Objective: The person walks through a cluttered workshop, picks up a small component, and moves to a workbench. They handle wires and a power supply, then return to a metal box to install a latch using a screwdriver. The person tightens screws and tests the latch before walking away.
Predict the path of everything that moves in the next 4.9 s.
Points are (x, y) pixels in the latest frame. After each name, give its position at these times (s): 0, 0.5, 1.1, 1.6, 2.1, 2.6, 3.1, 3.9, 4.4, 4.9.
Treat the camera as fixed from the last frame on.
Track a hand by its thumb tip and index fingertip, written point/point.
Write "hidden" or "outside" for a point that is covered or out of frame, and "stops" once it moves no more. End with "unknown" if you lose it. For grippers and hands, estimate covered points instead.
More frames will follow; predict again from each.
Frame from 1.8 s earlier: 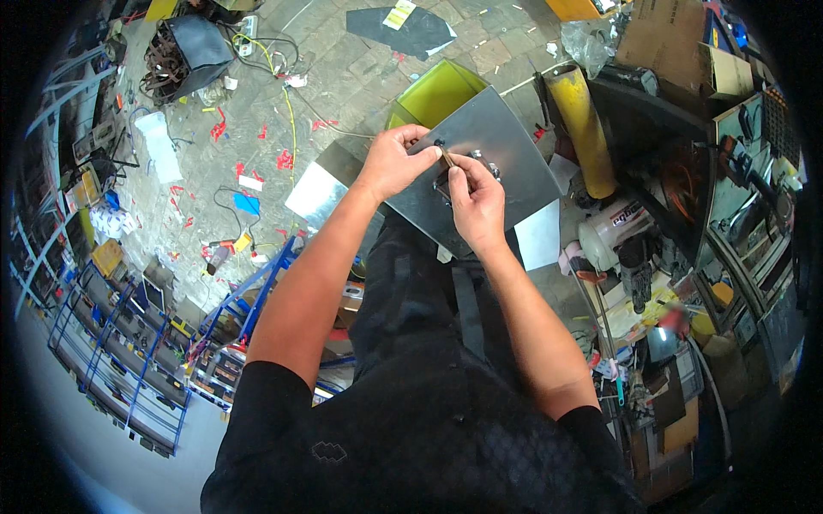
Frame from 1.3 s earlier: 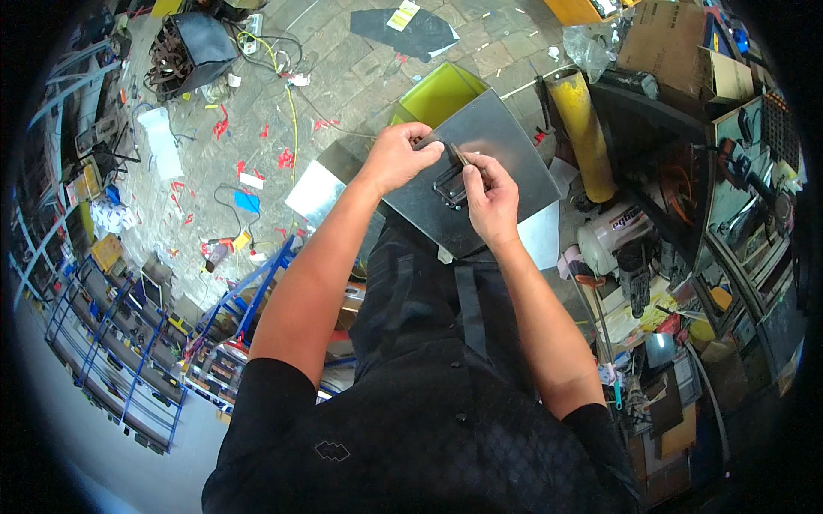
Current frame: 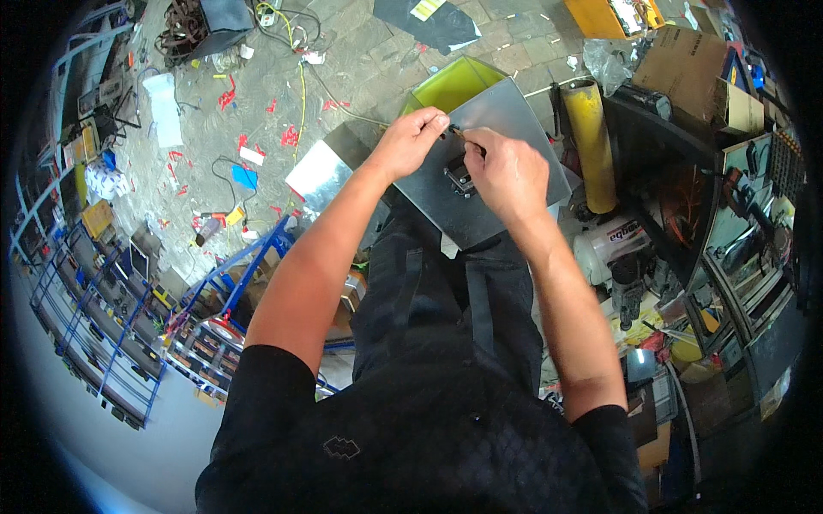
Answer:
small slim metal hand tool: (463, 136) (463, 136) (480, 142) (469, 134) (573, 222) (621, 242) (685, 222) (554, 196) (491, 143) (473, 122)
left hand: (447, 121)/(446, 126) (456, 121)/(445, 120) (464, 126)/(452, 127) (458, 124)/(451, 123) (460, 129)/(456, 126) (435, 121)/(429, 120) (422, 135)/(413, 123) (427, 156)/(402, 142) (434, 155)/(413, 145) (437, 155)/(414, 145)
right hand: (475, 148)/(475, 141) (463, 148)/(476, 147) (484, 150)/(496, 147) (473, 141)/(491, 144) (578, 232)/(581, 226) (623, 252)/(622, 247) (700, 231)/(703, 231) (562, 206)/(561, 188) (497, 154)/(500, 135) (483, 137)/(486, 128)

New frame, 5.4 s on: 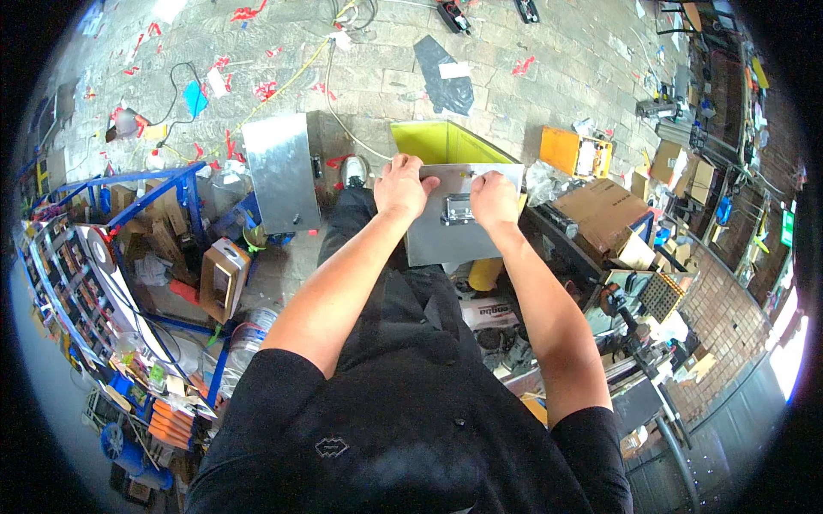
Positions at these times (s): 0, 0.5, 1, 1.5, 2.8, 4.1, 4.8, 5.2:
steel box with yellow-green lining and handle: (459, 193) (460, 193) (465, 191) (462, 191) (460, 193) (457, 199) (437, 205) (436, 199)
small slim metal hand tool: (477, 177) (479, 179) (484, 179) (480, 179) (484, 178) (503, 231) (544, 300) (559, 319)
left hand: (435, 182)/(417, 166) (436, 183)/(420, 168) (440, 181)/(423, 167) (440, 183)/(422, 169) (441, 181)/(422, 167) (464, 183)/(468, 165) (446, 172)/(436, 160) (432, 160)/(424, 151)
right hand: (476, 176)/(484, 185) (483, 175)/(477, 189) (484, 185)/(498, 189) (482, 174)/(477, 191) (483, 183)/(497, 194) (507, 239)/(513, 254) (541, 307)/(531, 310) (569, 325)/(568, 323)

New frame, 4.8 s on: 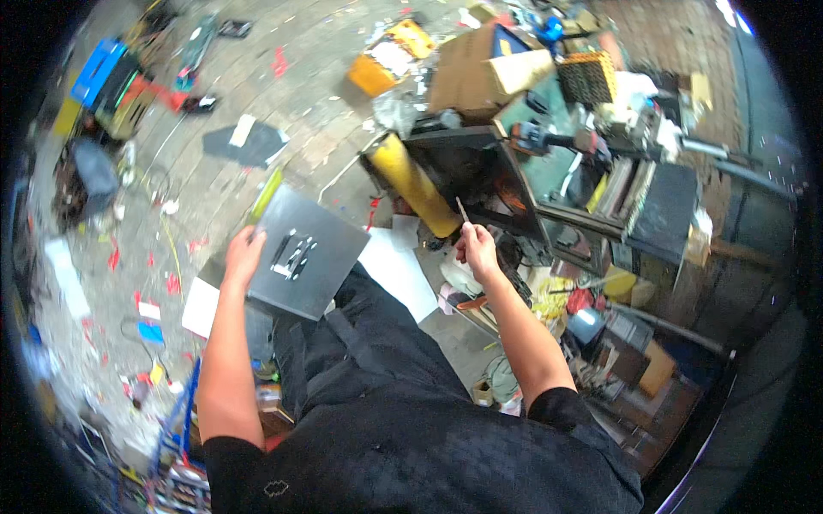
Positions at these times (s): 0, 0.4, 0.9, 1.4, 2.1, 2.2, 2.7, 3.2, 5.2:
steel box with yellow-green lining and handle: (304, 248) (298, 245) (295, 250) (303, 235) (299, 227) (299, 227) (299, 227) (299, 227) hidden
small slim metal hand tool: (464, 215) (519, 201) (453, 222) (369, 251) (368, 237) (368, 234) (367, 221) (326, 196) hidden
left hand: (264, 235)/(258, 231) (249, 240)/(246, 235) (263, 243)/(254, 239) (254, 248)/(247, 246) (198, 358)/(200, 358) (206, 361)/(208, 362) (133, 315)/(138, 316) (109, 241)/(111, 244) outside
right hand: (467, 223)/(464, 234) (535, 195)/(530, 195) (512, 200)/(519, 194) (364, 275)/(370, 252) (354, 252)/(353, 241) (354, 257)/(351, 247) (361, 207)/(365, 202) (324, 213)/(330, 208) outside

